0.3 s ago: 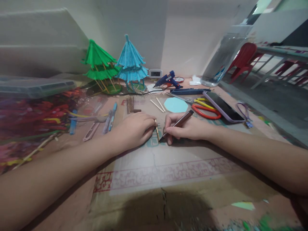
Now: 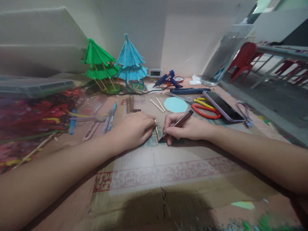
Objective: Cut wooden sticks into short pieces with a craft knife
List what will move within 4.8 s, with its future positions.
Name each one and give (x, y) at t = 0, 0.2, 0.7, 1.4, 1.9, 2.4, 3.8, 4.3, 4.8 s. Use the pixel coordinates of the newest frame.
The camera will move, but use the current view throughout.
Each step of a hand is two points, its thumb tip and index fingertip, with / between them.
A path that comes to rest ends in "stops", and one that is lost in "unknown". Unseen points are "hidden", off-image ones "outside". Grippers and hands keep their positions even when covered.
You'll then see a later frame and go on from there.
brown marker pen: (177, 124) (177, 123) (176, 121) (177, 124) (176, 124) (176, 122) (175, 118) (178, 114) (175, 117)
left hand: (153, 128)/(154, 130) (152, 128)/(154, 130) (152, 128)/(153, 131) (152, 128)/(153, 130) (152, 128)/(153, 130) (153, 128)/(152, 130) (152, 128)/(153, 130) (161, 143)/(160, 117) (162, 144)/(162, 117)
right hand: (162, 133)/(167, 132) (163, 131)/(168, 130) (161, 128)/(167, 127) (162, 133)/(167, 132) (162, 132)/(167, 131) (161, 131)/(167, 130) (161, 125)/(169, 123) (163, 118)/(170, 119) (161, 121)/(168, 121)

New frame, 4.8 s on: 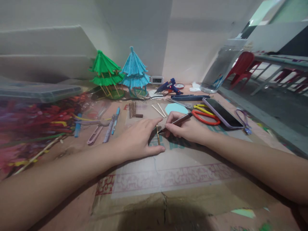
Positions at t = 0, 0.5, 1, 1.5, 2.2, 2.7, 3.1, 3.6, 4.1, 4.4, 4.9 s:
brown marker pen: (176, 123) (176, 126) (176, 120) (175, 120) (180, 115) (178, 117) (177, 121) (177, 118) (177, 118) (176, 117) (175, 114)
left hand: (163, 149)/(163, 122) (163, 149)/(162, 121) (163, 149)/(164, 121) (164, 149)/(163, 121) (155, 140)/(155, 140) (159, 145)/(160, 141) stops
right hand: (163, 126)/(169, 126) (164, 129)/(170, 130) (163, 123)/(169, 124) (163, 123)/(169, 124) (167, 115)/(170, 117) (166, 120)/(171, 121) (166, 124)/(171, 126) (165, 120)/(171, 123) (165, 120)/(170, 123) (165, 118)/(169, 120) (165, 116)/(169, 119)

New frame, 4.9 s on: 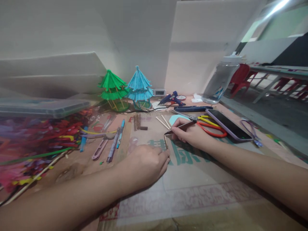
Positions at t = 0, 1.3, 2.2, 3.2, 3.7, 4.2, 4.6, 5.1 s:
brown marker pen: (180, 127) (182, 133) stops
right hand: (171, 129)/(174, 131) (170, 136)/(176, 138) (171, 136)/(176, 138) (171, 134)/(176, 135) (171, 136)/(176, 137) (170, 136)/(176, 137) (169, 132)/(174, 134) (170, 136)/(175, 137)

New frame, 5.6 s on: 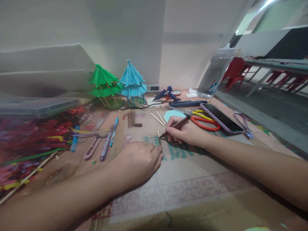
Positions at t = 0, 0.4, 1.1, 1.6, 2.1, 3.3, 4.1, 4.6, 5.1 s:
left hand: (161, 155)/(157, 155) (160, 155)/(159, 151) stops
right hand: (164, 131)/(169, 132) (164, 129)/(169, 131) (163, 127)/(168, 129) (163, 128)/(169, 129) (163, 128)/(169, 130) (164, 123)/(168, 126) (164, 125)/(168, 126) (163, 125)/(167, 127) (163, 127)/(168, 129)

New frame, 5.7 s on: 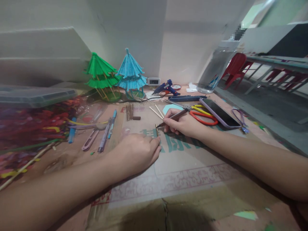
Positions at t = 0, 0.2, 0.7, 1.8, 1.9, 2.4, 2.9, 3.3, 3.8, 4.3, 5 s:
left hand: (158, 147)/(155, 144) (158, 147)/(155, 144) (158, 147)/(156, 143) (158, 146)/(155, 144) (159, 147)/(155, 144) (159, 146)/(155, 144) (159, 147)/(155, 146) (158, 147)/(154, 145) (158, 147)/(154, 146) (158, 147)/(153, 146) (159, 147)/(160, 123)

